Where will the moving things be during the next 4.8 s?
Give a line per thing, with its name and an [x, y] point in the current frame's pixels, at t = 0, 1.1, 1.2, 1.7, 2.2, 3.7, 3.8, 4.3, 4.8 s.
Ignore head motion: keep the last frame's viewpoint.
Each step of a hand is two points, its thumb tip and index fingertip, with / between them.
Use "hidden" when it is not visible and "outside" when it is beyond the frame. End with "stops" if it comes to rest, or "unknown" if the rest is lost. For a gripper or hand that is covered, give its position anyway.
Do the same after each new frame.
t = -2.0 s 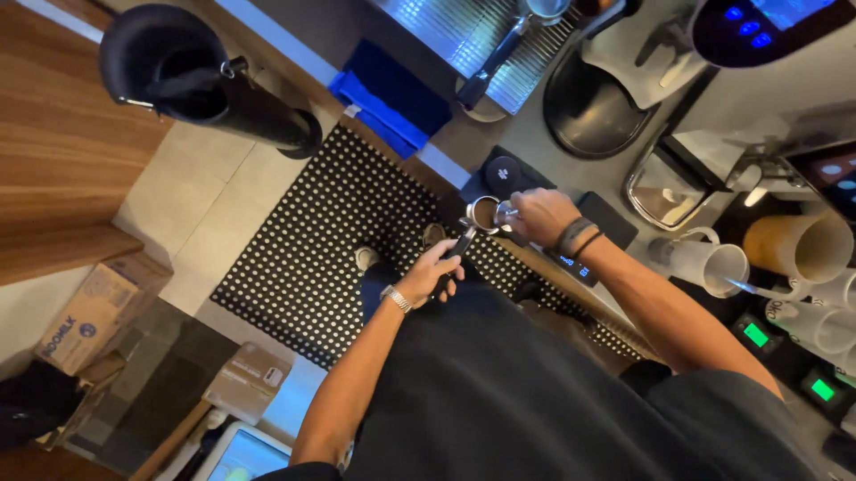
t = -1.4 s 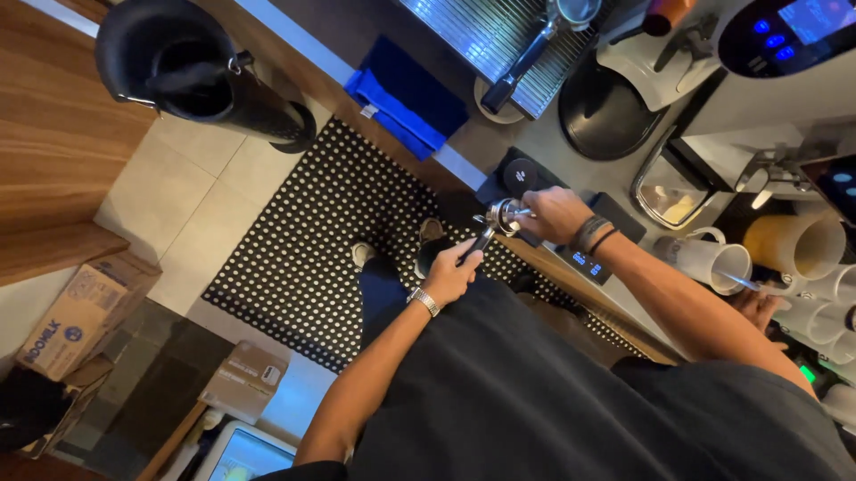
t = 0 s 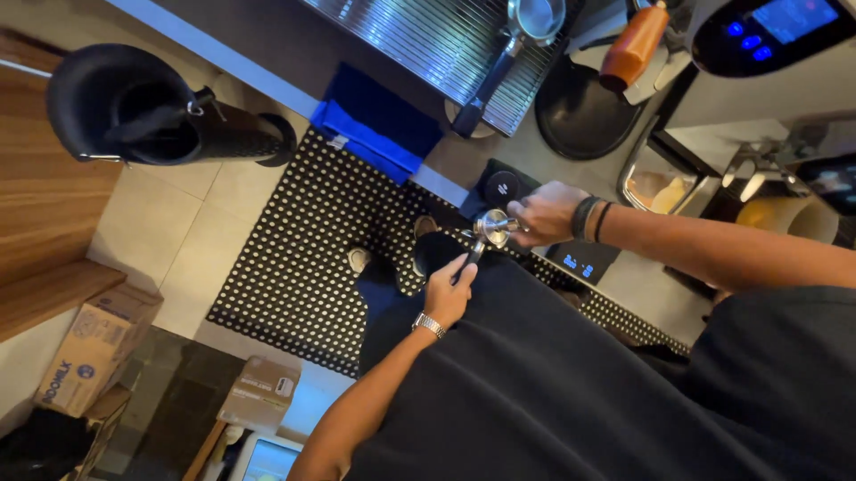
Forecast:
black-handled portafilter: [479, 246] [466, 258] [453, 273] [401, 209] outside outside stops
shiny metal tamper: [499, 227] [529, 232] [533, 223] stops
steel pitcher: hidden hidden hidden outside outside outside outside outside [437, 2]
left hand: [473, 267]/[469, 255] [462, 279]/[443, 274] [451, 294]/[431, 289] [375, 237]/[374, 216] [256, 141]/[244, 131] outside outside outside [498, 81]/[479, 61]
right hand: [516, 240]/[518, 214] [526, 240]/[532, 225] [526, 228]/[538, 217] [367, 236]/[355, 226] outside outside outside outside [414, 197]/[414, 184]

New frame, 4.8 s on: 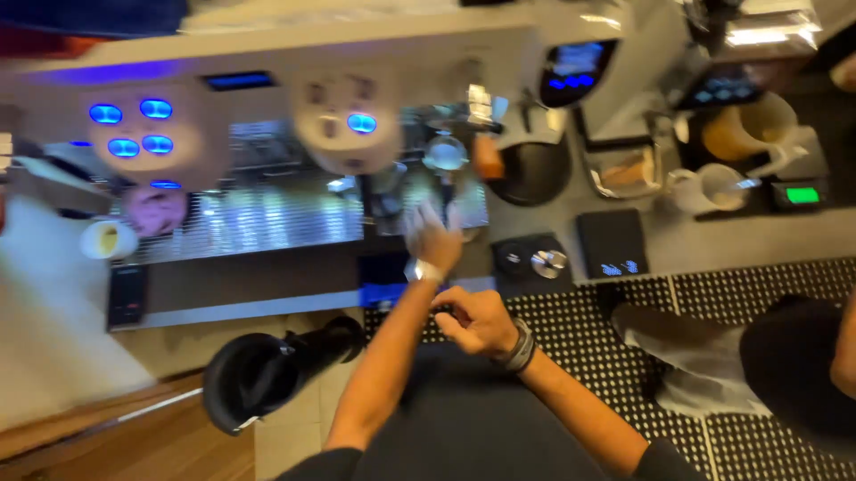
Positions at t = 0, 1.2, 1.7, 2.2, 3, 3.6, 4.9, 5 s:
black-handled portafilter: [445, 184] [694, 347] [631, 243] [620, 240] [651, 236] [627, 241] [539, 145] [538, 144]
left hand: [450, 205]/[431, 204] [730, 357]/[714, 342] [671, 255]/[650, 242] [648, 256]/[631, 223] [667, 205]/[674, 173] [638, 249]/[644, 224] [574, 158]/[558, 155] [569, 155]/[552, 150]
right hand: [440, 311]/[435, 303] [782, 354]/[785, 348] [679, 324]/[685, 332] [665, 300]/[670, 267] [666, 293]/[677, 269] stops

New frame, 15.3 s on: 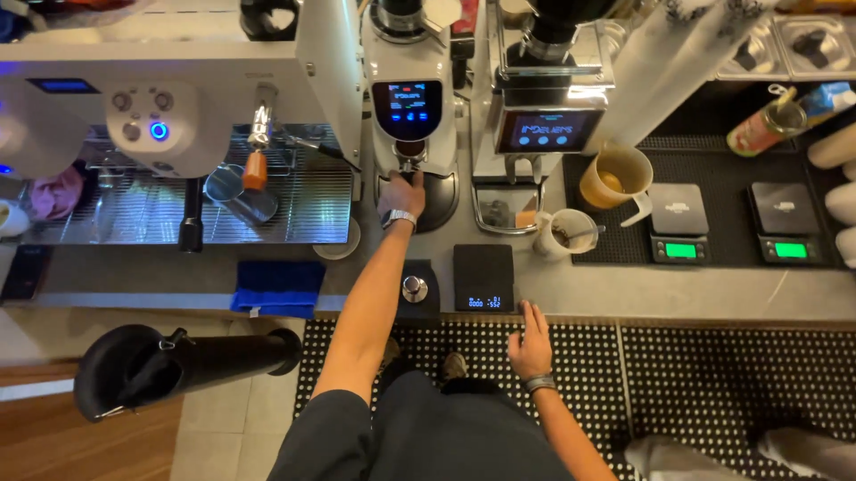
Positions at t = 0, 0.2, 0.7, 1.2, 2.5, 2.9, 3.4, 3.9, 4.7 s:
black-handled portafilter: [408, 167] [408, 177] [491, 258] [494, 264] [480, 276] [388, 376] [349, 378] [374, 339] [375, 341]
shiny metal tamper: [415, 289] [415, 289] [415, 289] [415, 289] [415, 289] [415, 289] [415, 289] [406, 289] [391, 313]
left hand: [418, 174]/[397, 179] [416, 185]/[398, 187] [493, 268]/[482, 253] [493, 265]/[480, 240] [483, 294]/[468, 281] [394, 387]/[385, 380] [353, 388]/[348, 381] [381, 344]/[370, 348] [375, 358]/[378, 348]
right hand: [519, 331]/[525, 302] [524, 324]/[530, 300] [547, 268]/[535, 256] [535, 304]/[536, 289] [521, 323]/[507, 299] [433, 285]/[388, 324] [367, 281]/[334, 303] [392, 291]/[399, 280] [385, 316]/[394, 306]

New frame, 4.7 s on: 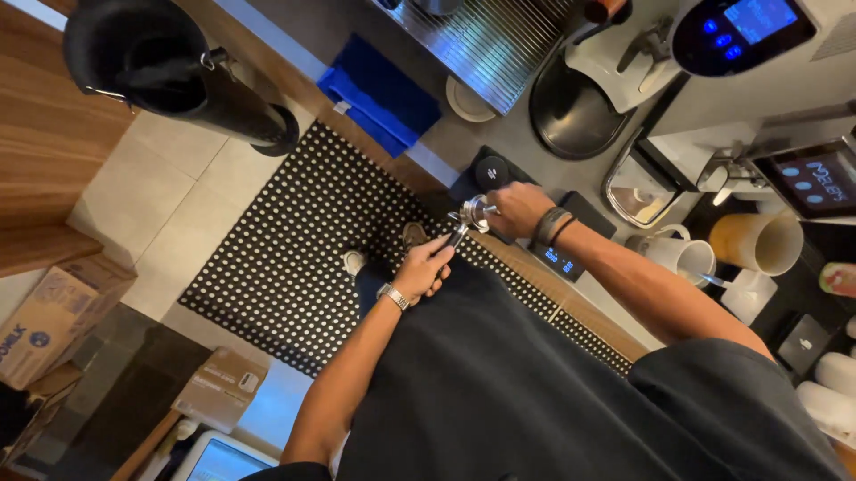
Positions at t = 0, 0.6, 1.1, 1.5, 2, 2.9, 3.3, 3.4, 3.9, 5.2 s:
black-handled portafilter: [459, 232] [465, 222] [466, 221] [457, 231] [455, 226] [330, 158] outside outside outside outside
shiny metal tamper: [479, 211] [479, 206] [483, 205] [475, 211] [470, 208] [517, 200] stops
left hand: [450, 249]/[451, 238] [458, 240]/[455, 233] [458, 239]/[454, 231] [458, 239]/[453, 233] [458, 237]/[452, 231] [311, 168]/[335, 184] [210, 8]/[219, 4] outside outside/[117, 3] [166, 38]/[208, 25]
right hand: [485, 218]/[496, 212] [484, 221]/[494, 209] [500, 216]/[497, 190] [487, 214]/[470, 202] [483, 216]/[466, 199] [396, 194]/[396, 190] [202, 31]/[203, 32] outside outside outside

